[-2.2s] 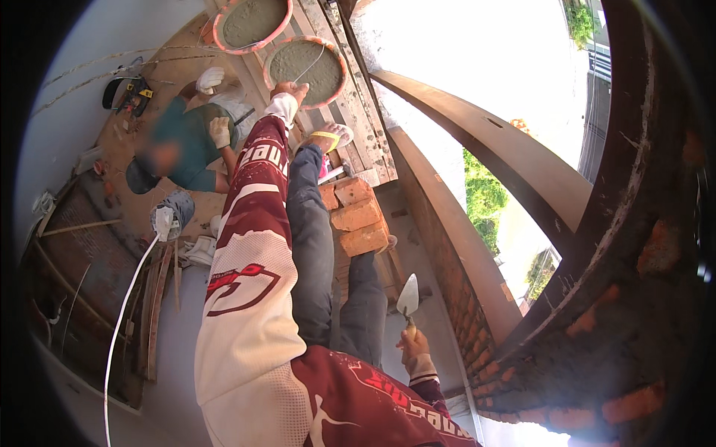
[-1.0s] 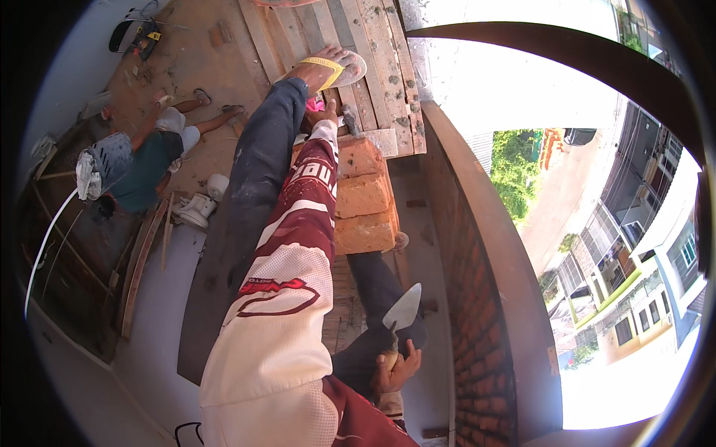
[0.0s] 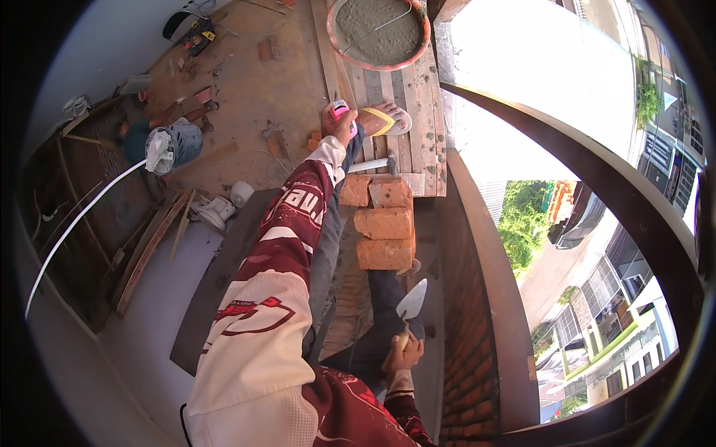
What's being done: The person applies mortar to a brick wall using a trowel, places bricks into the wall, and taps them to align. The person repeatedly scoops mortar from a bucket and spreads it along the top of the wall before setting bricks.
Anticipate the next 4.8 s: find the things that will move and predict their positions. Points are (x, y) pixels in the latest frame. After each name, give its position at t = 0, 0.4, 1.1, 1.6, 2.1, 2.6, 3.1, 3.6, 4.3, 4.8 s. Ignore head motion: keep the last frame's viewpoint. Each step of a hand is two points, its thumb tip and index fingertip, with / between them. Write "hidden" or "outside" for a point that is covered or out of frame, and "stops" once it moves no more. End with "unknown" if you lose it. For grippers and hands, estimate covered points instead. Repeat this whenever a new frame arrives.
steel trowel with wooden handle: (411, 305) (408, 300) (407, 303) (407, 302) (407, 303) (409, 303) (407, 311) (418, 301) (450, 322) (460, 324)
orange mortar bucket: (378, 29) (378, 29) (378, 29) (378, 29) (378, 29) (378, 26) (384, 68) (382, 91) stops
small pink tape measure: (341, 115) (255, 135) (252, 165) (253, 159) (257, 156) (202, 36) stops
left hand: (354, 112)/(335, 107) (274, 142)/(250, 143) (268, 173)/(245, 169) (268, 167)/(244, 160) (269, 158)/(244, 156) (402, 60)/(377, 57) (391, 82)/(375, 84) (374, 137)/(358, 120) (351, 257)/(343, 204) (341, 227)/(339, 204)
right hand: (394, 337)/(402, 333) (395, 332)/(402, 331) (393, 333)/(405, 329) (392, 334)/(404, 330) (392, 335)/(403, 331) (392, 332)/(403, 329) (388, 336)/(399, 333) (400, 324)/(402, 321) (424, 332)/(422, 328) (400, 333)/(405, 330)

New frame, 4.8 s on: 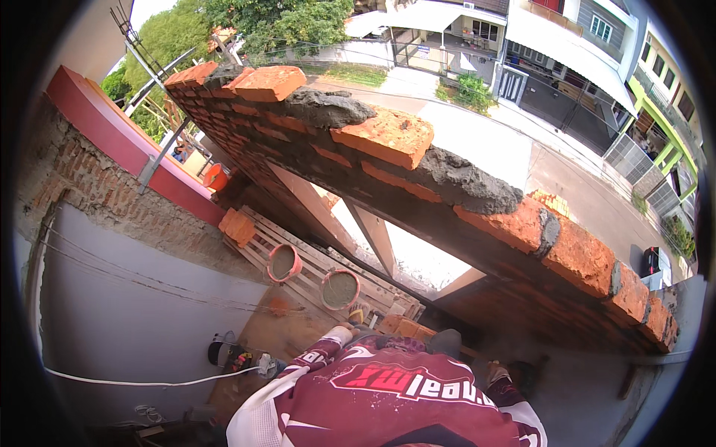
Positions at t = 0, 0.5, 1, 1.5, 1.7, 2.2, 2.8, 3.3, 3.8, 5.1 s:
steel trowel with wooden handle: (445, 306) (423, 290) (479, 345) (434, 312) (392, 296) (403, 306) (361, 283) (357, 285) (354, 297) (347, 289)
left hand: (359, 331)/(354, 328) (327, 331)/(324, 327) (350, 322)/(347, 320) (370, 348)/(356, 343) (364, 330)/(351, 328) (352, 284)/(348, 293) (320, 285)/(322, 293) (323, 293)/(322, 295) (322, 291)/(320, 295) (362, 341)/(352, 340)
right hand: (480, 367)/(486, 365) (430, 314)/(442, 311) (472, 358)/(481, 359) (447, 332)/(455, 326) (405, 311)/(412, 305) (406, 322)/(416, 318) (375, 292)/(377, 287) (360, 294)/(367, 295) (358, 300)/(364, 300) (361, 293)/(358, 288)

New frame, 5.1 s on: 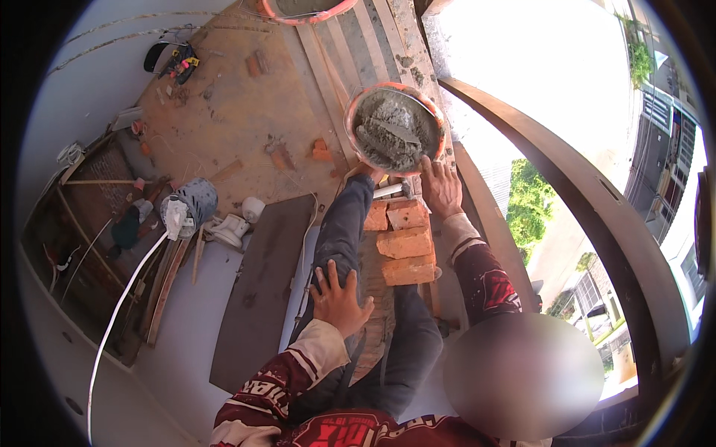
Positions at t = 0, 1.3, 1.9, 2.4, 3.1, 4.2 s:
steel trowel with wooden handle: (405, 136) (393, 151) (410, 174) (485, 404) outside outside
left hand: (367, 301)/(349, 272) (366, 296)/(349, 271) (370, 288)/(351, 264) (364, 252)/(351, 232) (396, 243)/(388, 231) (400, 208)/(391, 195)
right hand: (424, 174)/(426, 158) (401, 165)/(407, 167) (427, 203)/(433, 201) (482, 421)/(481, 410) outside outside

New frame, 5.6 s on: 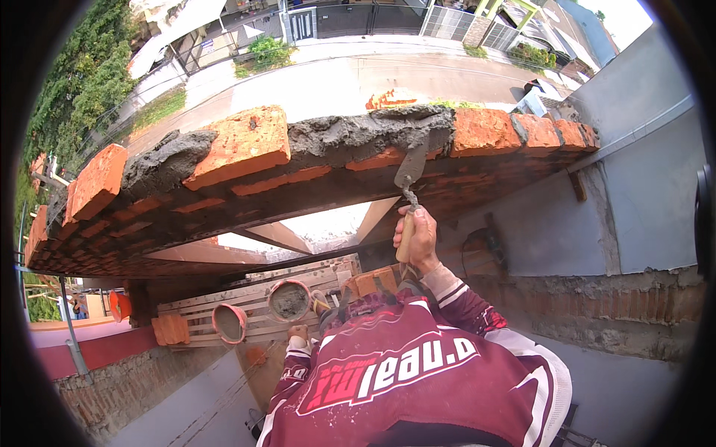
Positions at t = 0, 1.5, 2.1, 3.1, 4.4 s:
steel trowel with wooden handle: (411, 172) (293, 287) (308, 308) (305, 302) (292, 286)
left hand: (306, 324)/(304, 327) (349, 322)/(341, 329) (349, 323)/(343, 330) (296, 325)/(308, 321) (289, 323)/(306, 318)
right hand: (419, 211)/(403, 213) (303, 284)/(303, 281) (310, 302)/(315, 299) (310, 297)/(309, 296) (302, 280)/(299, 280)

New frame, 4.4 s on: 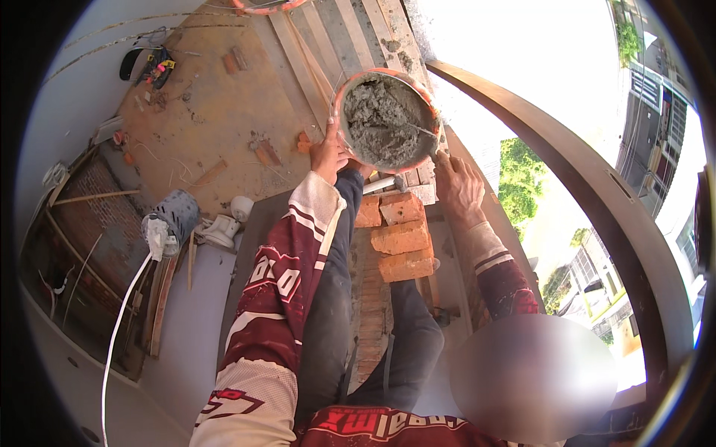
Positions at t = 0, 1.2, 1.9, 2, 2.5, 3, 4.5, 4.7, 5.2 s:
steel trowel with wooden handle: (423, 131) (410, 157) outside outside outside outside outside (501, 445) (512, 442)
left hand: (330, 118)/(344, 141) (304, 169)/(304, 171) (321, 199)/(319, 201) (335, 185)/(332, 186) (402, 223)/(390, 220) (375, 210)/(367, 199) (389, 242)/(370, 218) (378, 245)/(363, 222) (407, 204)/(392, 187)
right hand: (441, 165)/(440, 154) (426, 188)/(428, 179) outside outside outside outside outside/(504, 445) (493, 440)/(490, 434) (506, 439)/(503, 436)

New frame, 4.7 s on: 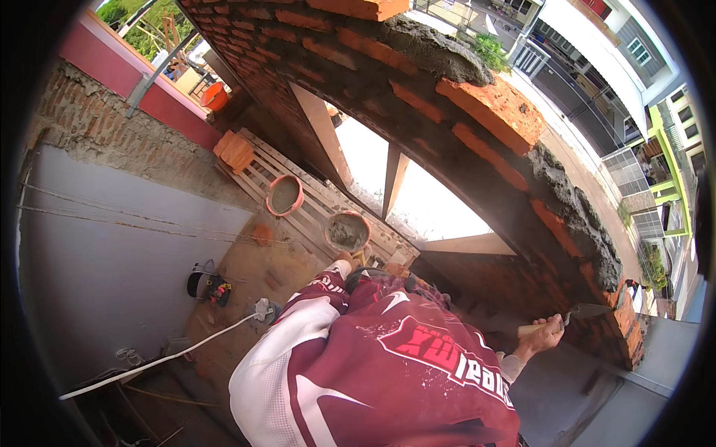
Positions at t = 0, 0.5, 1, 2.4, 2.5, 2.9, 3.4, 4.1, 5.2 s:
steel trowel with wooden handle: (584, 313) (582, 296) (514, 231) (357, 222) (354, 221) (356, 245) (360, 237) (352, 246) (383, 239)
left hand: (359, 262)/(351, 260) (358, 240)/(353, 241) (360, 251)/(355, 252) (372, 292)/(358, 288) (372, 293)/(358, 288) (370, 292)/(356, 287) (369, 295)/(356, 290) (369, 294)/(355, 289) (372, 284)/(358, 280)
right hand: (563, 316)/(556, 317) (562, 297)/(558, 299) (492, 251)/(495, 255) (372, 229)/(369, 224) (367, 227)/(367, 223) (358, 252)/(364, 252) (369, 244)/(365, 236) (356, 250)/(363, 251) (400, 254)/(407, 255)

